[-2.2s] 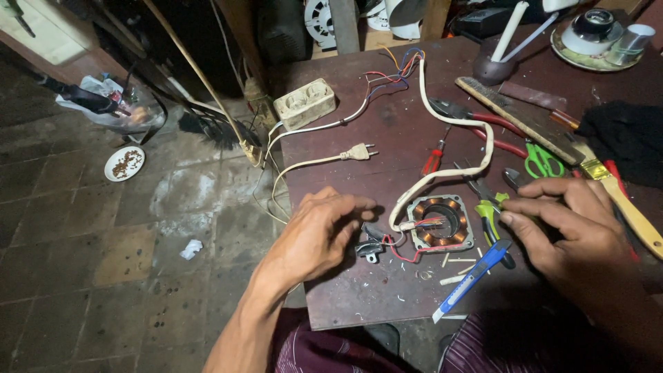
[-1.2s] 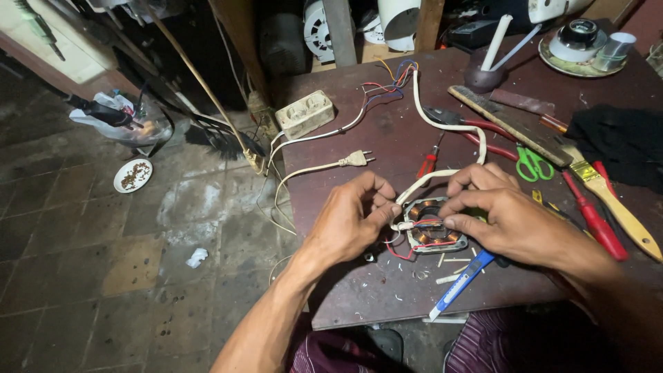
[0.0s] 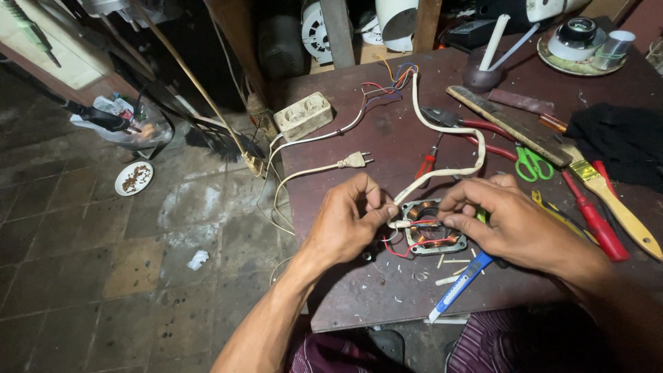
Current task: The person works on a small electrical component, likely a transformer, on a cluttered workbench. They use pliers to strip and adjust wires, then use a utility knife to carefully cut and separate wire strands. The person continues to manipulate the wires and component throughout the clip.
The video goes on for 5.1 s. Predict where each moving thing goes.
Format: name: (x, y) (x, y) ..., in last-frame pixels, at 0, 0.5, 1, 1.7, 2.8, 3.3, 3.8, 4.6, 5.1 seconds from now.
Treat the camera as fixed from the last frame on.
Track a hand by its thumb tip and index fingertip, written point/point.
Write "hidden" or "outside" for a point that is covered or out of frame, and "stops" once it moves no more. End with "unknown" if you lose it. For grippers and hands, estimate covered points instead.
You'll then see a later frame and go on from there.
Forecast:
yellow and black cutting pliers: (549, 207) (549, 207) (549, 207) (549, 207) (549, 207) (540, 220) (542, 213) (508, 252) (533, 227)
left hand: (394, 208)/(370, 210) (407, 214)/(389, 212) (411, 214)/(416, 213) (337, 219)/(350, 200) (319, 253)/(346, 208) (313, 253)/(342, 211) (320, 249)/(344, 212) (368, 225)/(366, 205) (357, 220)/(368, 210)
right hand: (444, 223)/(441, 216) (442, 213)/(443, 209) (438, 213)/(438, 209) (486, 201)/(482, 197) (549, 245)/(556, 214) (557, 257)/(555, 209) (542, 233)/(558, 218) (519, 277)/(521, 286) (554, 258)/(544, 243)

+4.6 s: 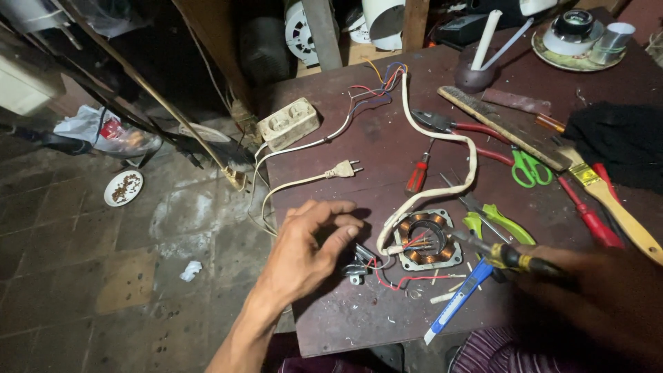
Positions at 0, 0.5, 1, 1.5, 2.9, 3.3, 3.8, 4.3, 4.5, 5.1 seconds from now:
yellow and black cutting pliers: (504, 256) (530, 228) (535, 223) (510, 208) (503, 207) (501, 215) (484, 216) (471, 223) (478, 217) (501, 228)
copper-wound motor stator with wire leads: (428, 239) (428, 239) (428, 239) (428, 239) (419, 231) stops
left hand: (358, 231)/(357, 210) (348, 226)/(359, 215) (341, 233)/(353, 220) (361, 238)/(368, 231) (362, 258)/(377, 246) (361, 250)/(382, 209) (372, 241)/(373, 228) (369, 242)/(374, 229) (371, 243)/(378, 227) (374, 237)/(386, 221)
right hand: (518, 279)/(520, 287) (553, 257)/(542, 242) (540, 259)/(532, 221) (555, 210)/(513, 183) (547, 227)/(521, 172) (540, 234)/(519, 180) (528, 218)/(485, 182) (512, 234)/(474, 192) (536, 214)/(486, 184) (516, 254)/(515, 194)

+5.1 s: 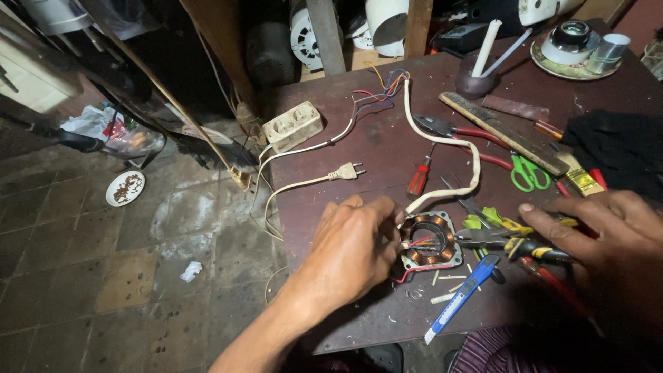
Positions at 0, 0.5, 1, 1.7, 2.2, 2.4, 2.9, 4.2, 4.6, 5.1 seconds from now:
yellow and black cutting pliers: (514, 238) (528, 221) (511, 213) (508, 212) (505, 211) stops
left hand: (385, 246)/(397, 229) (367, 213)/(371, 209) (353, 198)/(353, 199) (381, 221)/(384, 211) (383, 226)/(381, 217) (388, 239)/(386, 220) (398, 248)/(393, 209) (401, 242)/(392, 212) (407, 241)/(401, 235) (400, 233)/(400, 227)
right hand: (528, 265)/(527, 205) (531, 261)/(558, 212) (552, 248)/(538, 206) (452, 240)/(447, 238) (494, 224)/(492, 214) (537, 237)/(546, 212) (548, 256)/(535, 199) (525, 222)/(539, 188) (520, 217)/(522, 191) (505, 214)/(500, 200)

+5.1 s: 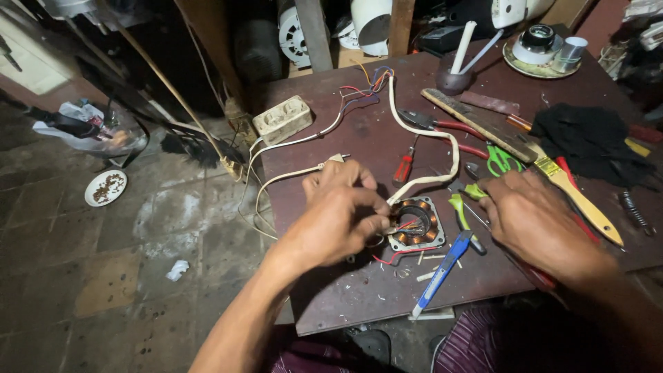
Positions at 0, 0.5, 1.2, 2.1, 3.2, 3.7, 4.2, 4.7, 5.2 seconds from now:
green-handled needle-nose pliers: (465, 196) (493, 187) (555, 177) (488, 242) (481, 242) (483, 241) (481, 241) (482, 240) (479, 232)
left hand: (388, 224)/(388, 218) (385, 197)/(386, 198) (392, 198)/(394, 195) (363, 196)/(364, 188) (394, 236)/(393, 229) (397, 243)/(394, 233) (393, 236)/(387, 237) stops
right hand: (485, 205)/(480, 193) (518, 190)/(505, 178) (568, 189)/(543, 185) (536, 268)/(479, 212) (521, 267)/(470, 215) (528, 266)/(471, 214) (525, 256)/(470, 216) (525, 255)/(470, 212) (503, 239)/(468, 205)

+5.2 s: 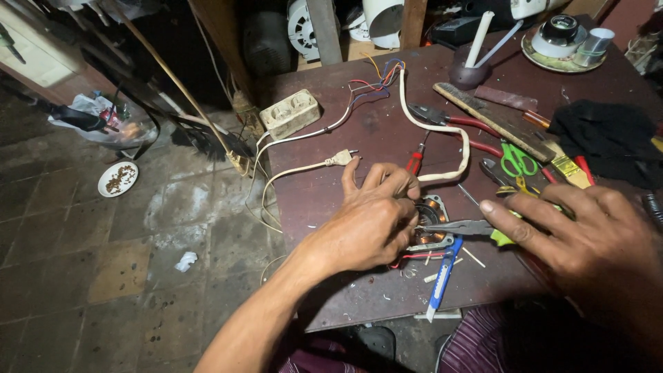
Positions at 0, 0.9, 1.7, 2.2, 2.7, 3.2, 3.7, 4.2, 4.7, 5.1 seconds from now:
right hand: (525, 240)/(488, 203) (546, 247)/(488, 201) (544, 249)/(480, 209) (538, 243)/(478, 205) (536, 243)/(477, 209) (531, 244)/(480, 210) (529, 243)/(482, 211) (537, 249)/(482, 207) stops

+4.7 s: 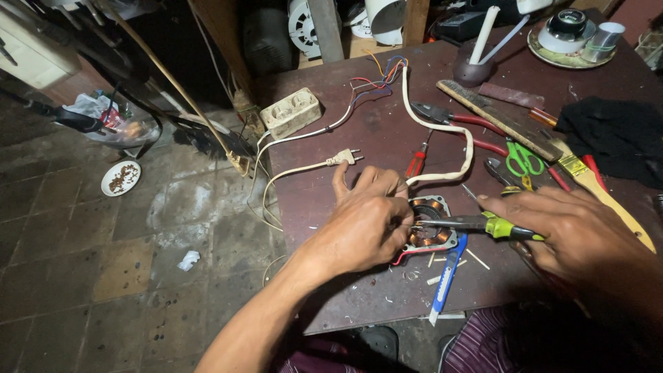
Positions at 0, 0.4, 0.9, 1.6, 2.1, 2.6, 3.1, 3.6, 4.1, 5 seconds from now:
right hand: (547, 244)/(484, 204) (541, 244)/(479, 203) (538, 243)/(483, 211) (528, 242)/(480, 204) (535, 244)/(487, 205) (537, 245)/(481, 205) (525, 245)/(479, 211) (541, 243)/(482, 207) (528, 240)/(479, 204) (520, 246)/(485, 208)

